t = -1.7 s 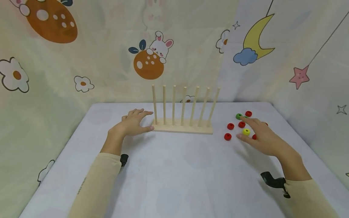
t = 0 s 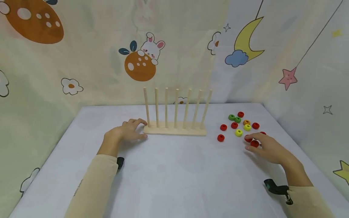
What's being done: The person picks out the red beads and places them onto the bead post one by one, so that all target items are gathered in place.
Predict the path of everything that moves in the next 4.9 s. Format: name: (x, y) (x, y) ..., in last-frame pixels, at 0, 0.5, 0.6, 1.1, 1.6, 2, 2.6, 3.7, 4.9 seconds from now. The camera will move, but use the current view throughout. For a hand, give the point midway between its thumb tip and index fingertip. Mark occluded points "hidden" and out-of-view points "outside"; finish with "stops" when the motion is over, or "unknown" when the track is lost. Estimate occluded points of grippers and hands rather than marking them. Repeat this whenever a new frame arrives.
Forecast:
red wooden bead: (255, 144) (255, 144) (255, 144) (251, 144) (248, 137) (237, 129) (219, 123) (186, 112) (161, 101)
right hand: (247, 145) (251, 144) (252, 145) (251, 146) (247, 140) (237, 131) (218, 125) (183, 114) (158, 104)

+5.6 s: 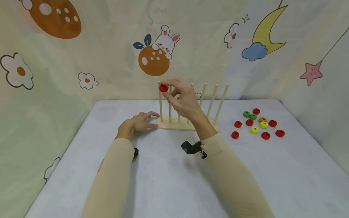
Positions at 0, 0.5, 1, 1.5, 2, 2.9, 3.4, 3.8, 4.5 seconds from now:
red wooden bead: (164, 88) (161, 83) (160, 80) (161, 120) stops
right hand: (162, 89) (159, 83) (158, 78) (159, 79) (167, 89) (193, 106) (211, 109) (219, 113) (228, 123)

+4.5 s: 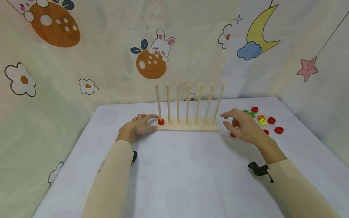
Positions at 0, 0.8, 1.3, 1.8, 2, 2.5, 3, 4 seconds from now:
red wooden bead: (233, 134) (233, 134) (233, 134) (234, 134) (233, 132) (235, 130) (229, 130) (213, 121)
right hand: (225, 121) (231, 127) (232, 132) (234, 135) (234, 134) (233, 131) (227, 132) (212, 124)

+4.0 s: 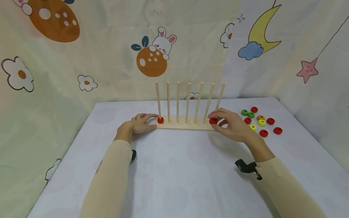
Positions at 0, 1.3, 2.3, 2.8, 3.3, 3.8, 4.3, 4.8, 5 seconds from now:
red wooden bead: (213, 121) (192, 109) (173, 100) (166, 96) (163, 88) (158, 83) (157, 82) (159, 110) (160, 117)
right hand: (212, 123) (191, 112) (171, 102) (163, 98) (160, 89) (155, 83) (156, 83) (157, 83) (158, 85)

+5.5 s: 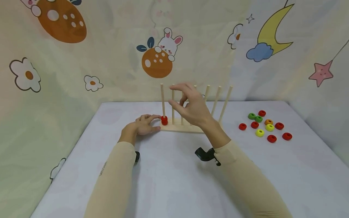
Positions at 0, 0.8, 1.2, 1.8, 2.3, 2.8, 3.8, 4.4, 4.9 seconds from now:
right hand: (170, 95) (197, 109) (209, 115) (226, 119) (241, 120) (256, 120) (273, 119) (278, 121) (284, 125)

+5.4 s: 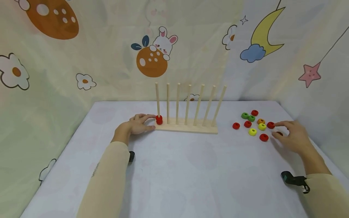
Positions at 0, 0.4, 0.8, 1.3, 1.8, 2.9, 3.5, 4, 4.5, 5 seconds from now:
red wooden bead: (279, 134) (279, 134) (276, 135) (277, 128) (274, 125) (253, 113) (242, 107) (230, 111) (219, 113) (210, 111)
right hand: (277, 130) (275, 135) (277, 137) (276, 130) (271, 126) (250, 114) (240, 108) (228, 112) (218, 114) (208, 112)

